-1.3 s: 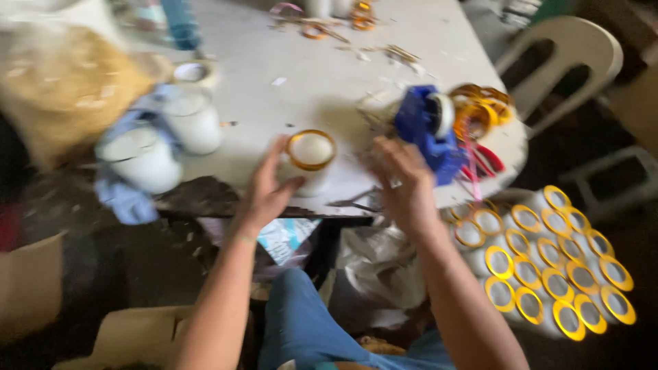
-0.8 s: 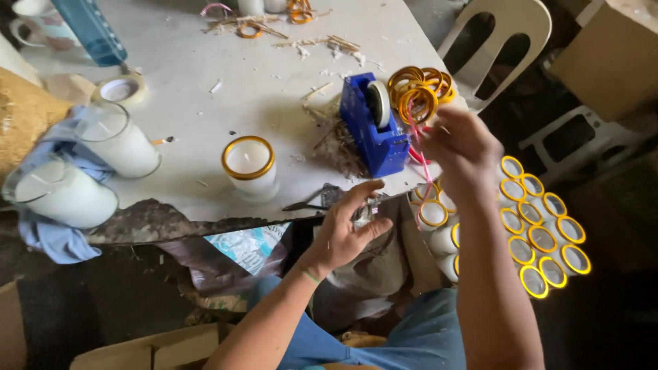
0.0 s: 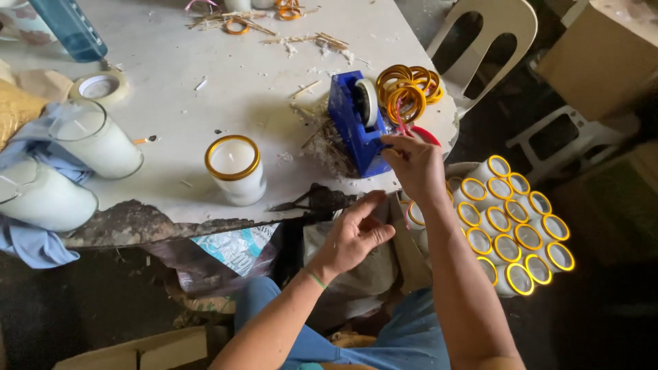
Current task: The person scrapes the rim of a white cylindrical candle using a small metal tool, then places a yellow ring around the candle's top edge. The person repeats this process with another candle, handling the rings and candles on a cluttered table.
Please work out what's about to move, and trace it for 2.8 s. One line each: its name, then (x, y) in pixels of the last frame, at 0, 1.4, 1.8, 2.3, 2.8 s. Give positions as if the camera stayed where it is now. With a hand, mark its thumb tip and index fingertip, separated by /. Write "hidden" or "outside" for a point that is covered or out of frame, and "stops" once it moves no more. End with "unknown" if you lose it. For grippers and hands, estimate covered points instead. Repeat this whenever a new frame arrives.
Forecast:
white glass candle with gold ring: (236, 170) (236, 170) (237, 169) (223, 177) (233, 186)
left hand: (395, 227)/(389, 191) (213, 161)/(192, 137) (264, 183)/(202, 146) (244, 206)/(197, 150) (257, 207)/(209, 155)
right hand: (386, 154)/(383, 140) (314, 214)/(308, 191) (284, 246)/(280, 236) (256, 174)/(245, 165) (289, 193)/(286, 186)

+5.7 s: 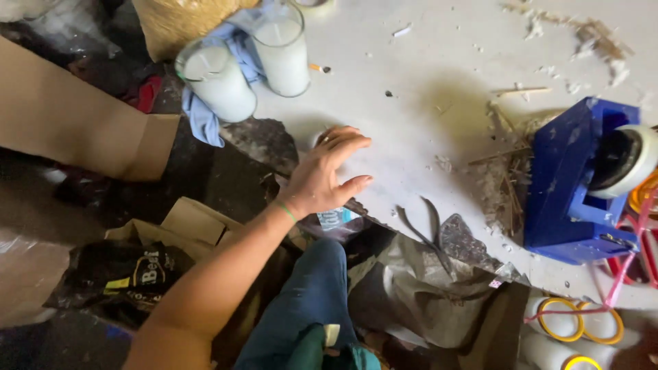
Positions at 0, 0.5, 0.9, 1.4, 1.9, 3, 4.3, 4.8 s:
white glass candle without ring: (282, 51) (282, 51) (299, 53) (360, 180) (362, 182) (321, 279) stops
small metal pliers: (432, 237) (432, 237) (443, 241) outside (436, 362) (353, 290) stops
left hand: (367, 178)/(370, 143) (312, 67)/(238, 34) (313, 69)/(253, 18) (335, 189)/(360, 110) (371, 218)/(351, 155) (341, 283)/(331, 258) (347, 286)/(332, 262) (347, 288)/(332, 264)
right hand: (598, 339)/(603, 329) (425, 267)/(453, 239) (448, 264)/(460, 251) outside/(487, 365) (422, 353)/(412, 354) (352, 302)/(357, 308) (351, 303)/(357, 304) (356, 308)/(363, 305)

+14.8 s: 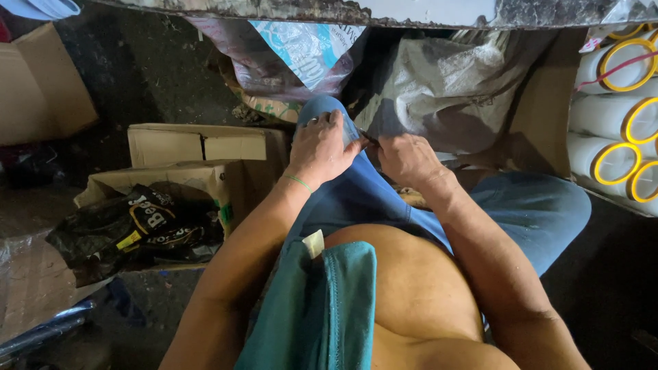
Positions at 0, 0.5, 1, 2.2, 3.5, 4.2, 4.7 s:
white glass candle without ring: (347, 133) (341, 130) (340, 129) (332, 134) (323, 135) stops
small metal pliers: (370, 140) (367, 135) (365, 135) (362, 133) (353, 132) stops
left hand: (368, 141)/(336, 127) (360, 137)/(332, 123) (360, 135)/(333, 122) (358, 132)/(332, 113) (348, 131)/(329, 113) stops
right hand: (377, 148)/(390, 154) (376, 150)/(383, 148) (375, 150)/(381, 147) (365, 146)/(375, 146) (355, 141)/(362, 135) (352, 140)/(365, 139) (353, 139)/(367, 143)

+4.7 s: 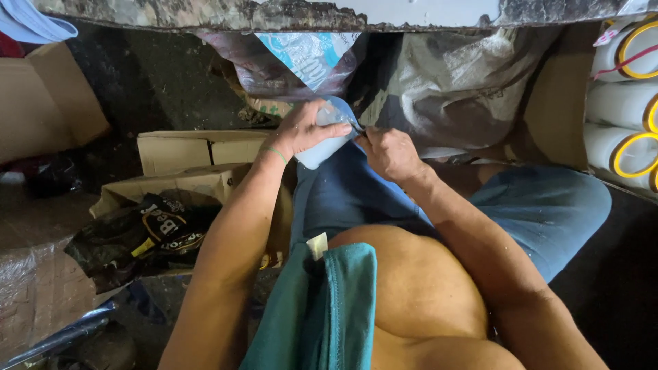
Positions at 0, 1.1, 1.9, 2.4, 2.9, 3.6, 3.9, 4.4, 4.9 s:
small metal pliers: (359, 131) (365, 128) (362, 130) (373, 123) (392, 126) (365, 132) (367, 133) (366, 134) (387, 128)
left hand: (351, 129)/(332, 115) (357, 134)/(334, 116) (356, 133)/(332, 113) (353, 151)/(330, 105) (353, 157)/(335, 118) (361, 132)/(331, 117) (359, 133)/(331, 117) (361, 137)/(335, 118) (354, 156)/(326, 112)
right hand: (357, 138)/(372, 142) (367, 136)/(378, 137) (366, 142)/(376, 140) (378, 137)/(386, 134) (395, 143)/(402, 146) (372, 145)/(377, 141) (373, 148)/(380, 146) (375, 143)/(384, 146) (378, 140)/(391, 155)

